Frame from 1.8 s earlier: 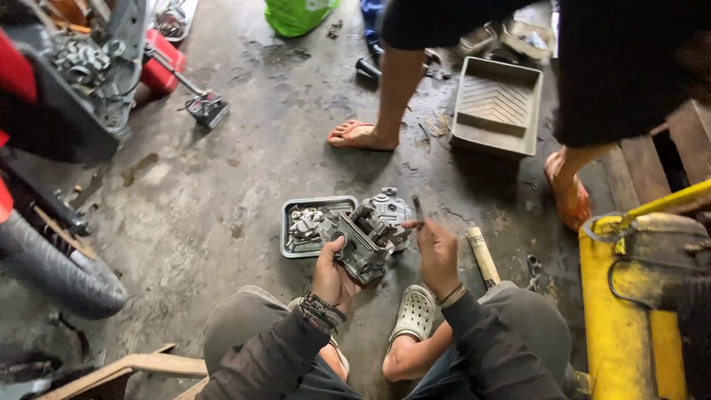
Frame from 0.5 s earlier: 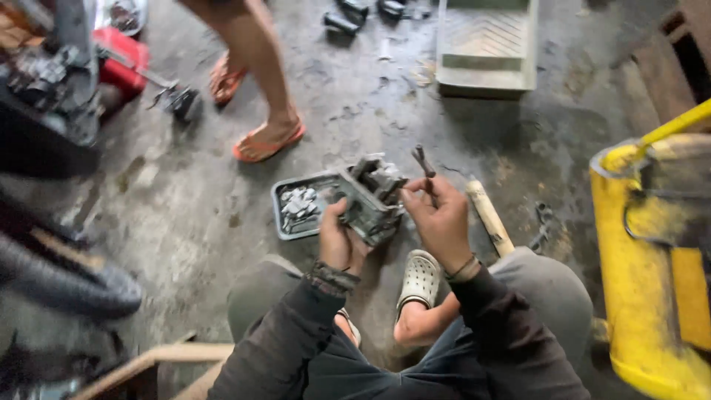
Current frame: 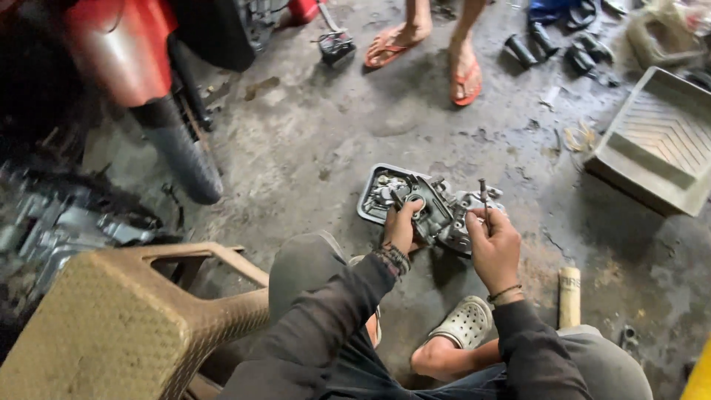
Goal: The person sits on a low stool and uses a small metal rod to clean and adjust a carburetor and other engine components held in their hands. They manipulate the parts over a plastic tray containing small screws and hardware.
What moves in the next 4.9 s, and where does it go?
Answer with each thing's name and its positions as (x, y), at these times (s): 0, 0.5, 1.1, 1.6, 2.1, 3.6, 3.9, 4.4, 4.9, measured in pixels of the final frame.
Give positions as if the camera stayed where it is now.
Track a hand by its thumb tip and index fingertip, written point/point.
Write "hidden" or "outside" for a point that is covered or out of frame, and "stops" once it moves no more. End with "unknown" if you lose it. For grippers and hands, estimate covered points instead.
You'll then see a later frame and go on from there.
gray metal cylinder head: (423, 209) (384, 190) (427, 197) (429, 205) (428, 210) (423, 204) stops
thin metal T-handle tool: (485, 208) (467, 222) (469, 214) (466, 217) (464, 218) (436, 188) (445, 193) (501, 192) (482, 248)
carburetor with black hose and wire: hidden hidden (343, 137) (343, 137) (343, 137) (342, 141) (343, 141) (382, 150) (453, 252)
left hand: (423, 200)/(410, 204) (398, 201)/(367, 182) (427, 214)/(430, 180) (426, 220)/(435, 190) (425, 217)/(437, 193) (363, 163)/(365, 152) (353, 170)/(353, 140) (399, 185)/(400, 147) (442, 289)/(463, 245)
right hand: (470, 215)/(470, 213) (452, 223)/(458, 226) (457, 223)/(460, 222) (455, 225)/(457, 223) (453, 226)/(457, 224) (425, 192)/(435, 189) (437, 195)/(444, 195) (480, 178)/(483, 200) (451, 252)/(454, 246)

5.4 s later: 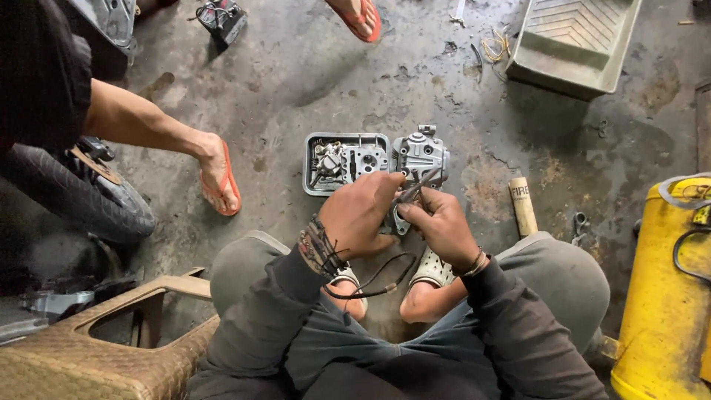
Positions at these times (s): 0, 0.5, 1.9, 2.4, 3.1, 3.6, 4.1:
thin metal T-handle tool: (416, 191) (460, 184) (468, 246) (441, 245) (422, 227) hidden hidden
carburetor with black hose and wire: (378, 213) (413, 159) (268, 208) (302, 213) (284, 205) (288, 177) (278, 174)
left hand: (388, 236)/(402, 180) (417, 291)/(432, 297) (320, 198)/(337, 189) (339, 202)/(358, 199) (328, 193)/(338, 196) (321, 180)/(335, 178) (315, 186)/(331, 182)
right hand: (400, 203)/(407, 212) (442, 177)/(436, 164) (520, 241)/(485, 267) (490, 258)/(469, 268) (408, 231)/(394, 211) (388, 217)/(362, 196) (400, 216)/(370, 195)

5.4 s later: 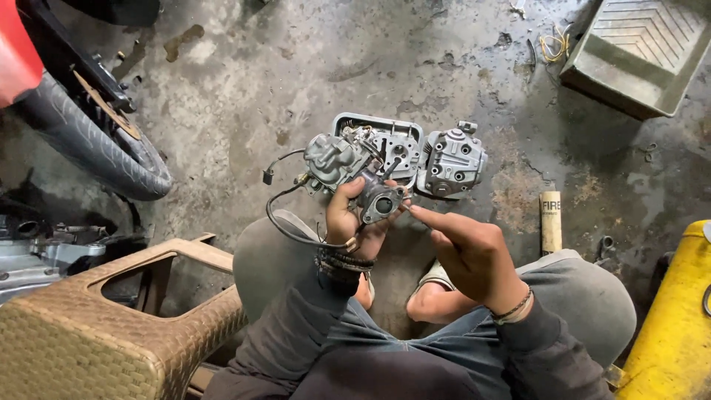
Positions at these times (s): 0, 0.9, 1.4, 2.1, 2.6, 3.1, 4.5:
carburetor with black hose and wire: (347, 171) (347, 176) (349, 174) (369, 179) (358, 176) stops
left hand: (360, 180)/(374, 182) (365, 184)/(377, 180) (368, 183)/(382, 179) (389, 189)/(402, 188) (376, 186)/(383, 188) (369, 185)/(378, 187) (375, 189)/(388, 187)
right hand: (438, 229)/(411, 206) (440, 236)/(412, 207) (450, 231)/(426, 202) (455, 218)/(433, 187) (448, 236)/(416, 210) (440, 232)/(414, 202) (443, 232)/(413, 207)

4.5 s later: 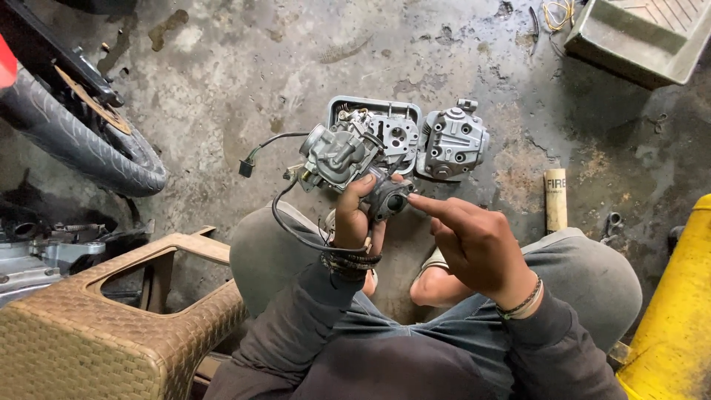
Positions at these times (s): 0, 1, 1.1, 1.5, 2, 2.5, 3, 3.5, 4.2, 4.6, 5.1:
carburetor with black hose and wire: (350, 166) (355, 163) (355, 163) (356, 166) (348, 163) (342, 172) (333, 171) (336, 172) stops
right hand: (440, 219)/(407, 194) (439, 217)/(405, 190) (443, 217)/(406, 192) (432, 207)/(410, 184) (431, 214)/(404, 188) (427, 220)/(400, 195) (423, 214)/(396, 182) (424, 220)/(398, 190) (428, 215)/(398, 188) (426, 220)/(397, 193) (429, 214)/(398, 187)

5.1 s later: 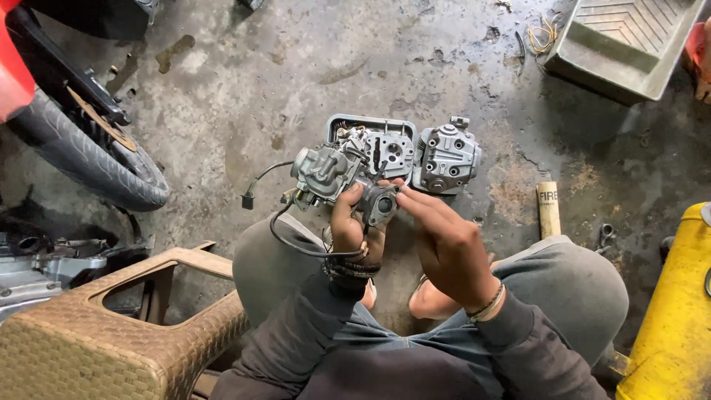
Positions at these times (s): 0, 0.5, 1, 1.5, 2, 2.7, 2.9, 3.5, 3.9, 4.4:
thin metal T-handle tool: hidden (460, 239) (460, 236) (471, 237) stops
carburetor with black hose and wire: (339, 181) (347, 183) (342, 181) (347, 181) (369, 190) (348, 180) (352, 179) (352, 180) (356, 184) (350, 179)
left hand: (359, 184)/(381, 182) (367, 186)/(380, 183) (363, 184)/(382, 185) (370, 184)/(384, 185) (382, 188)/(395, 192) (368, 184)/(379, 190) (373, 184)/(384, 190) (373, 183)/(388, 190) (388, 186)/(394, 192) (368, 185)/(387, 190)
right hand: (424, 221)/(395, 195) (427, 221)/(400, 194) (426, 226)/(395, 202) (432, 228)/(398, 206) (439, 210)/(415, 190) (437, 226)/(402, 202) (432, 226)/(401, 201) (430, 221)/(401, 205) (426, 220)/(399, 200) (431, 225)/(400, 206)

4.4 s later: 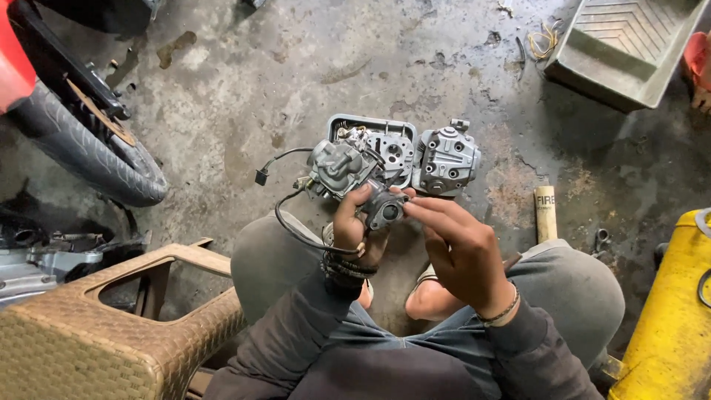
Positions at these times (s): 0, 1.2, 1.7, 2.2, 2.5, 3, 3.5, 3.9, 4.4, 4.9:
left hand: (369, 184)/(388, 190) (367, 185)/(385, 190) (375, 188)/(385, 190) (377, 182)/(391, 187) (368, 179)/(379, 184) (372, 180)/(389, 181) (372, 188)/(389, 185) (366, 177)/(378, 178) (365, 181)/(376, 177) (376, 187)/(390, 181)
right hand: (432, 224)/(403, 205) (427, 228)/(403, 206) (430, 226)/(404, 197) (424, 219)/(397, 199) (422, 221)/(395, 205) (422, 221)/(398, 202) (424, 223)/(404, 201) (417, 208)/(395, 190) (418, 217)/(396, 194) (440, 214)/(421, 186)

